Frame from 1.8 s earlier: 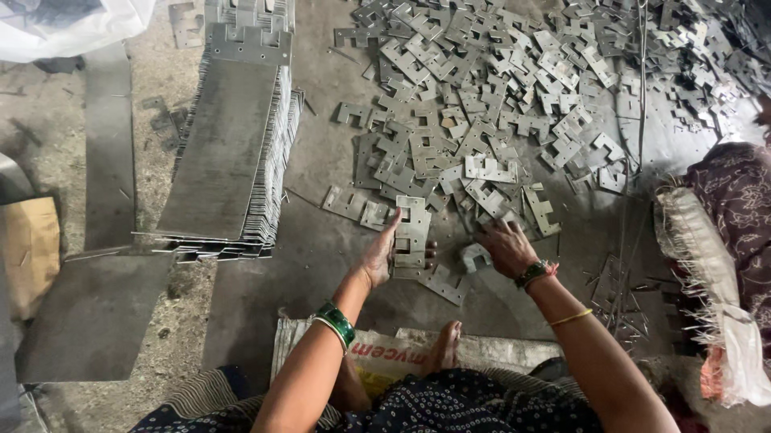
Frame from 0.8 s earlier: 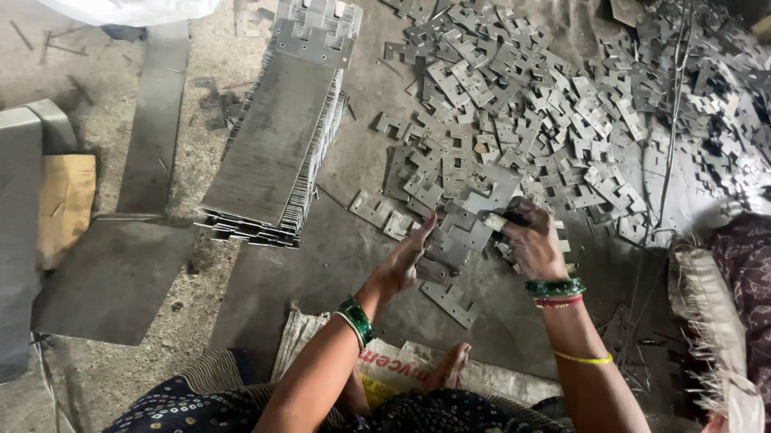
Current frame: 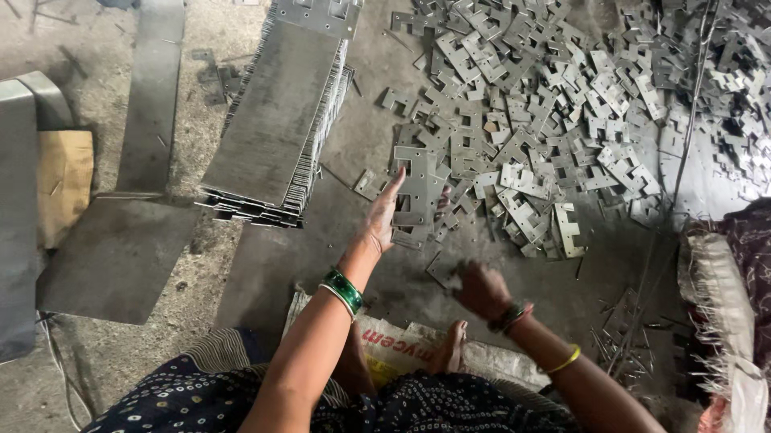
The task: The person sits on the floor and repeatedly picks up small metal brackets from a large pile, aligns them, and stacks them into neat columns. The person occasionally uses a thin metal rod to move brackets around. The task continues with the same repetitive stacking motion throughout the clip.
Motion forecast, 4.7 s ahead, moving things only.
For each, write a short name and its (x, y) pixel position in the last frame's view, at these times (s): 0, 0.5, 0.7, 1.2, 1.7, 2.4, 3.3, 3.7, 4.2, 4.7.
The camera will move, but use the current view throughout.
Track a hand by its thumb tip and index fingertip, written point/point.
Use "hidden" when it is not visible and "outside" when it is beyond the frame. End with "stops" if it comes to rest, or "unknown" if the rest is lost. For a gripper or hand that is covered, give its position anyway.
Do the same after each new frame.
bunch of notched metal brackets: (414, 192) (403, 211) (398, 213) (388, 209) (411, 211) (403, 209) (397, 204) (396, 211) (399, 206) (403, 209)
flat notched metal bracket: (448, 274) (429, 226) hidden hidden hidden hidden hidden hidden hidden hidden
left hand: (401, 166)/(433, 175) (399, 176)/(420, 191) (405, 181)/(409, 187) (387, 178)/(404, 191) (399, 180)/(421, 192) (384, 169)/(407, 180) (373, 170)/(407, 185) (369, 174)/(404, 185) (367, 172)/(405, 180) (390, 178)/(414, 189)
right hand: (456, 286)/(464, 266) (453, 236)/(448, 215) (453, 205)/(461, 175) (448, 220)/(454, 196) (458, 198)/(461, 183) (453, 200)/(456, 172) (448, 181)/(445, 175) (438, 193)/(447, 195) (464, 180)/(469, 171) (476, 206)/(482, 197)

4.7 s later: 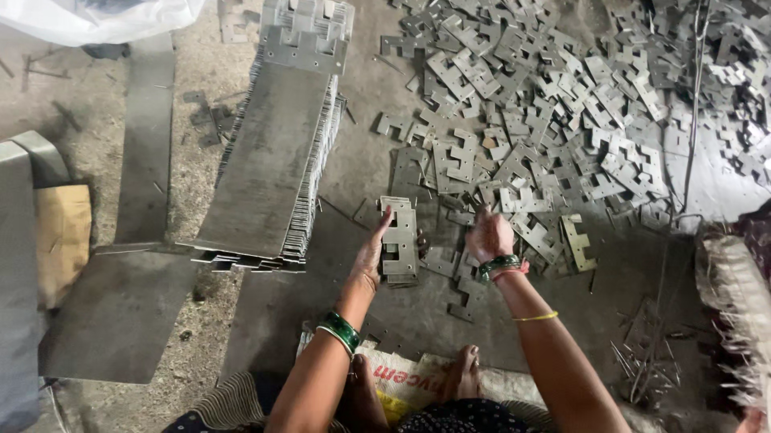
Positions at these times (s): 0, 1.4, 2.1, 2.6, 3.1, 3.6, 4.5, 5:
bunch of notched metal brackets: (399, 241) (397, 244) (397, 245) (393, 242) (369, 230) (376, 225) (378, 227) (388, 231)
flat notched metal bracket: (380, 336) (380, 336) (380, 336) (380, 336) (380, 336) (380, 336) (380, 329) (409, 209)
left hand: (382, 212)/(409, 217) (368, 210)/(386, 210) (380, 212)/(407, 220) (375, 209)/(378, 202) (345, 197)/(367, 197) (350, 189)/(374, 188) (357, 197)/(390, 200) (353, 196)/(390, 203)
right hand: (475, 226)/(481, 215) (461, 261)/(477, 256) (444, 275)/(447, 250) (454, 224)/(457, 202) (396, 229)/(389, 214) (433, 225)/(430, 205) (385, 342)/(383, 326) (445, 234)/(442, 215)

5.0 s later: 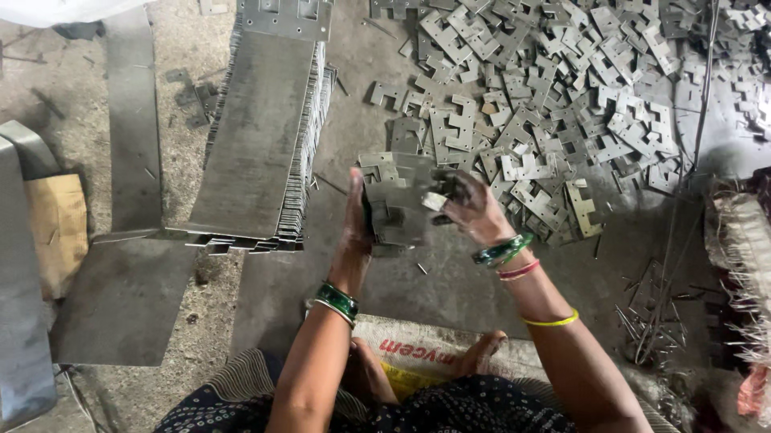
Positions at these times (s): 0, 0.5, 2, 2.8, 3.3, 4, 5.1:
bunch of notched metal brackets: (392, 204) (380, 202) (443, 208) (438, 226) (443, 222) (424, 222) (432, 223)
left hand: (355, 169)/(394, 175) (366, 173)/(391, 172) (435, 172)/(455, 184) (418, 196)/(431, 203) (438, 196)/(451, 197) (415, 193)/(434, 193) (415, 201)/(433, 208)
right hand: (451, 207)/(448, 187) (368, 275)/(375, 256) (503, 198)/(521, 187) (507, 211)/(502, 197) (517, 244)/(512, 220) (504, 207)/(496, 196) (508, 219)/(515, 212)

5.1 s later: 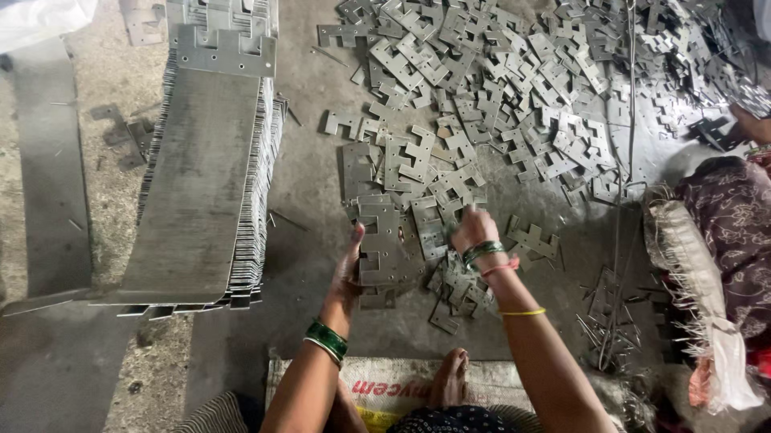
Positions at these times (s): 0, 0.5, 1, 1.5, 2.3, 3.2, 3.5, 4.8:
bunch of notched metal brackets: (378, 249) (383, 249) (382, 252) (387, 253) (384, 249) (387, 251) (385, 253) (304, 221)
left hand: (358, 229)/(378, 231) (366, 227)/(384, 226) (356, 231)/(372, 230) (364, 235)/(385, 237) (364, 234)/(380, 232) (361, 229)/(383, 232) (363, 234)/(384, 230) (360, 218)/(338, 101)
right hand: (453, 232)/(460, 224) (453, 243)/(436, 224) (483, 211)/(487, 215) (478, 237)/(489, 221) (457, 285)/(461, 260) (447, 251)/(460, 233) (445, 282)/(469, 269) (357, 217)/(397, 161)

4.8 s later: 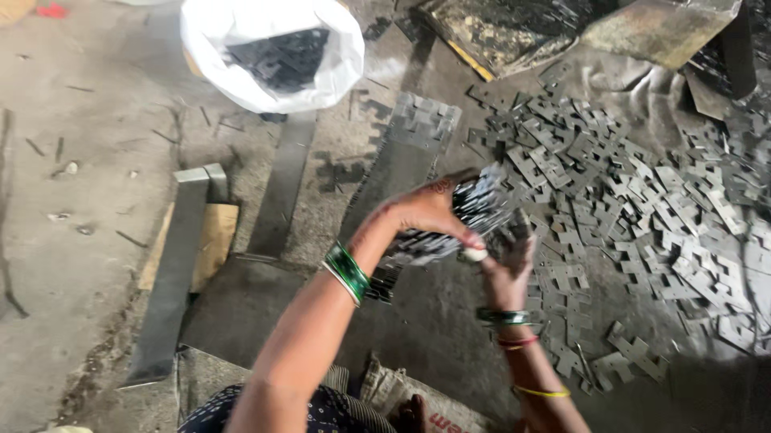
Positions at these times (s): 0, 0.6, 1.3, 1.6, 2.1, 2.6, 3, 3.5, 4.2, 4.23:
bunch of notched metal brackets: (448, 219) (396, 233) (378, 229) (381, 223) (381, 221) (412, 171) (433, 112) (444, 119) stops
left hand: (475, 245)/(478, 169) (392, 260)/(393, 229) (358, 231)/(336, 189) (332, 174)/(369, 182) (360, 189)/(367, 183) (398, 250)/(396, 182) (395, 252)/(388, 186) (391, 252)/(393, 197) (357, 247)/(368, 204) (361, 243)/(373, 202)
right hand: (472, 248)/(510, 216) (388, 259)/(433, 204) (381, 260)/(415, 204) (378, 251)/(421, 204) (378, 256)/(398, 196) (404, 202)/(422, 159) (429, 146)/(443, 108) (595, 320)/(619, 308) outside (709, 432)/outside

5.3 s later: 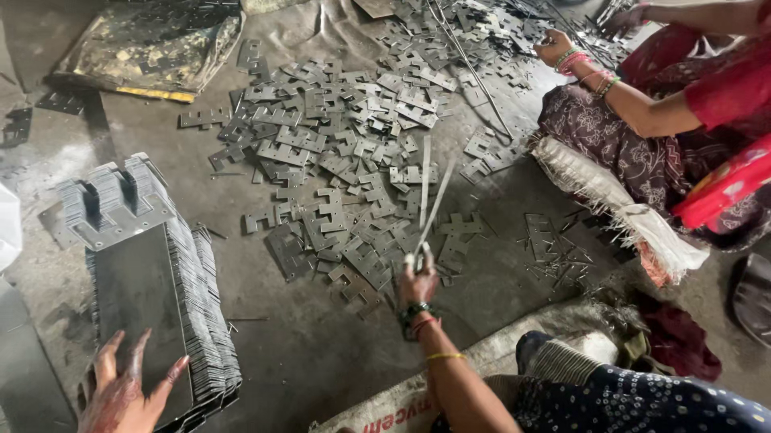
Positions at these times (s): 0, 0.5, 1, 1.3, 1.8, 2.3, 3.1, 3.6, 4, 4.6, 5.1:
thin bent metal rod: (425, 229) (436, 234) (475, 239) (398, 257) (484, 264) (435, 274) (360, 255) (368, 213) (360, 264) (341, 192) hidden
left hand: (181, 371)/(143, 332) (180, 379)/(145, 336) (179, 375)/(144, 333) (178, 376)/(142, 335) (168, 367)/(135, 332) (174, 354)/(137, 319) (173, 354)/(133, 318) (176, 355)/(134, 319) (170, 353)/(127, 321) (161, 355)/(117, 328) (163, 354)/(119, 328)
right hand: (405, 266)/(417, 254) (423, 251)/(437, 243) (447, 249)/(470, 245) (377, 293)/(395, 275) (444, 277)/(473, 277) (399, 290)/(426, 284) (348, 299)/(364, 276) (366, 238)/(377, 222) (356, 303)/(373, 279) (363, 216)/(359, 202) (432, 243)/(420, 225)

